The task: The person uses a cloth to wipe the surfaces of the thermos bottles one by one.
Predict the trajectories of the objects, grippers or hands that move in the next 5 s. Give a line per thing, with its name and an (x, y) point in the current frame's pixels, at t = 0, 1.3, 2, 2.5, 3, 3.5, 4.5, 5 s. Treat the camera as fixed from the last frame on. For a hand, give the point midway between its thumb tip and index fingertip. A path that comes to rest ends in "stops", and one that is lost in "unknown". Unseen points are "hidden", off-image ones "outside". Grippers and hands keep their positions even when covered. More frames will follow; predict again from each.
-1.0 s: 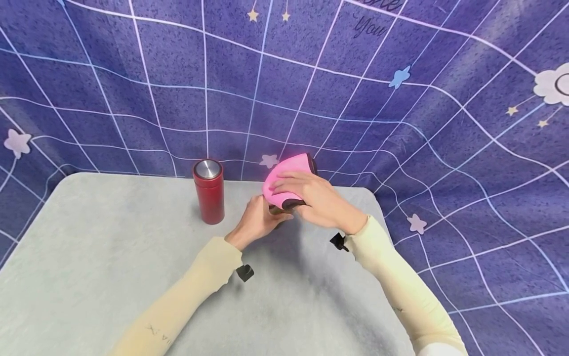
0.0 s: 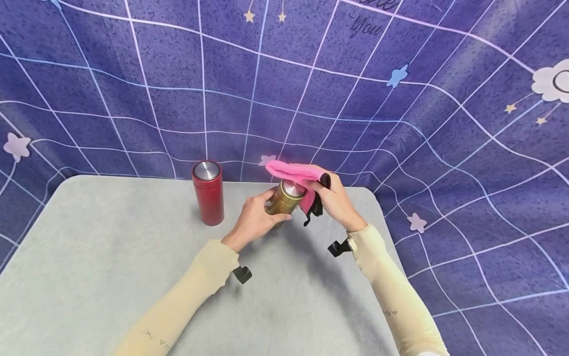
pink cloth with black trim: (300, 178) (312, 206) (304, 219) (302, 223) (302, 218) (301, 222) (285, 241) (284, 245)
gold thermos bottle: (285, 201) (266, 203) (261, 193) (267, 196) (270, 197) (270, 197) (270, 202) (271, 207)
left hand: (282, 204) (265, 206) (258, 200) (265, 203) (269, 203) (270, 205) (269, 211) (269, 215)
right hand: (292, 175) (318, 194) (310, 206) (302, 208) (295, 206) (298, 206) (298, 212) (295, 219)

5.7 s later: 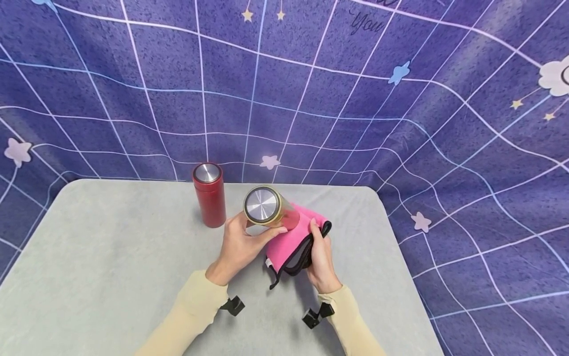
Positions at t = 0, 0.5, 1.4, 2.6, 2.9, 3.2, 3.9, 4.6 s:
pink cloth with black trim: (294, 242) (302, 237) (322, 242) (339, 235) (338, 236) (338, 236) (327, 250) (287, 242)
gold thermos bottle: (274, 211) (278, 208) (286, 202) (300, 198) stops
left hand: (271, 219) (273, 219) (282, 204) (295, 199) (294, 199) (292, 199) (260, 223) (215, 229)
right hand: (302, 220) (311, 218) (329, 232) (348, 227) (347, 228) (346, 229) (332, 238) (288, 229)

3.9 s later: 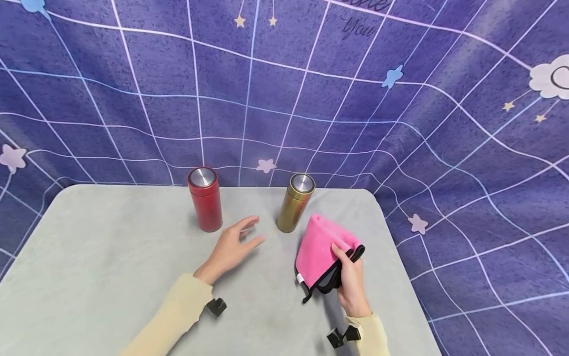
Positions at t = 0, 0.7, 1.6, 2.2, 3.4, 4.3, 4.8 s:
pink cloth with black trim: (324, 253) (283, 245) (261, 216) (254, 210) (251, 211) (239, 203) (228, 200)
left hand: (256, 227) (211, 233) (179, 200) (191, 183) (194, 188) stops
right hand: (328, 241) (284, 233) (258, 205) (251, 199) (248, 199) (235, 198) (219, 205)

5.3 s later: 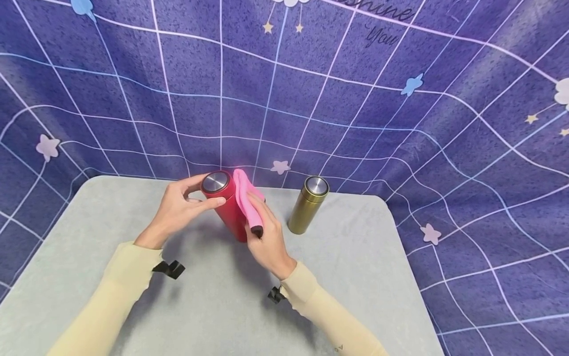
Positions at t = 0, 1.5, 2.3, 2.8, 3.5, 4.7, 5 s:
pink cloth with black trim: (247, 201) (251, 213) (251, 214) (255, 206) (254, 203) (239, 219) (236, 227)
red thermos bottle: (228, 208) (217, 197) (226, 210) (231, 216) (233, 221) (227, 207) (224, 206)
left hand: (214, 188) (195, 178) (212, 187) (221, 187) (221, 185) (213, 173) (211, 173)
right hand: (241, 208) (245, 218) (244, 215) (246, 207) (246, 210) (218, 240) (216, 249)

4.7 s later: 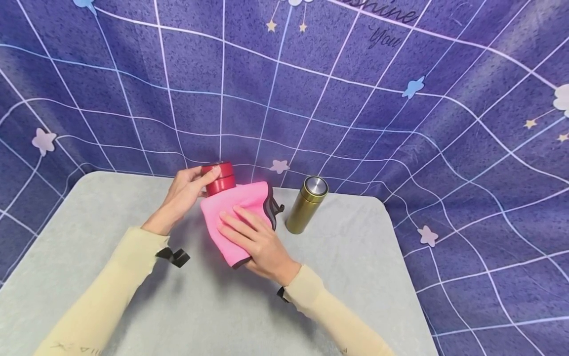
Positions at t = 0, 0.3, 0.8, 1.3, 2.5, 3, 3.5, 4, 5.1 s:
pink cloth with black trim: (238, 218) (235, 226) (232, 243) (231, 254) (231, 233) (232, 218) (236, 209) (243, 200) (252, 187)
red thermos bottle: (226, 206) (223, 205) (217, 204) (213, 205) (219, 204) (224, 209) (223, 217) (225, 218) (231, 210)
left hand: (212, 172) (210, 171) (206, 170) (199, 167) (205, 172) (211, 178) (211, 179) (211, 182) (220, 193)
right hand: (217, 239) (215, 248) (213, 265) (214, 278) (213, 254) (213, 239) (221, 225) (237, 209) (244, 186)

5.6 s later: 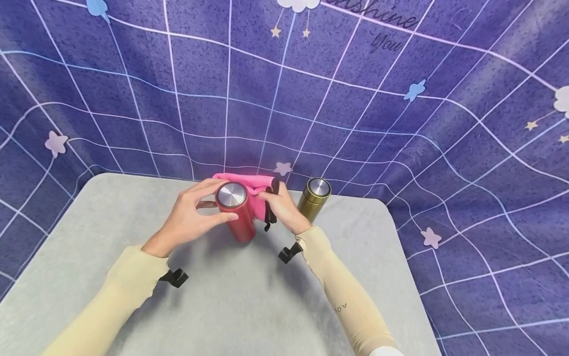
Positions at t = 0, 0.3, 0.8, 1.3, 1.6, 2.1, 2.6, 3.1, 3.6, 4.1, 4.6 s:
pink cloth with black trim: (255, 193) (259, 197) (261, 202) (261, 213) (260, 217) (261, 219) (262, 209) (262, 210) (260, 213) (258, 213) (254, 209)
red thermos bottle: (237, 213) (239, 213) (241, 215) (238, 211) (239, 212) (240, 219) (241, 224) (240, 227) (237, 227) stops
left hand: (228, 200) (232, 201) (232, 206) (229, 200) (230, 202) (236, 208) (238, 210) (235, 206) (226, 201) (221, 193) (218, 190)
right hand: (246, 190) (246, 193) (245, 197) (245, 206) (245, 210) (243, 212) (241, 199) (244, 203) (244, 201) (252, 216) (243, 219)

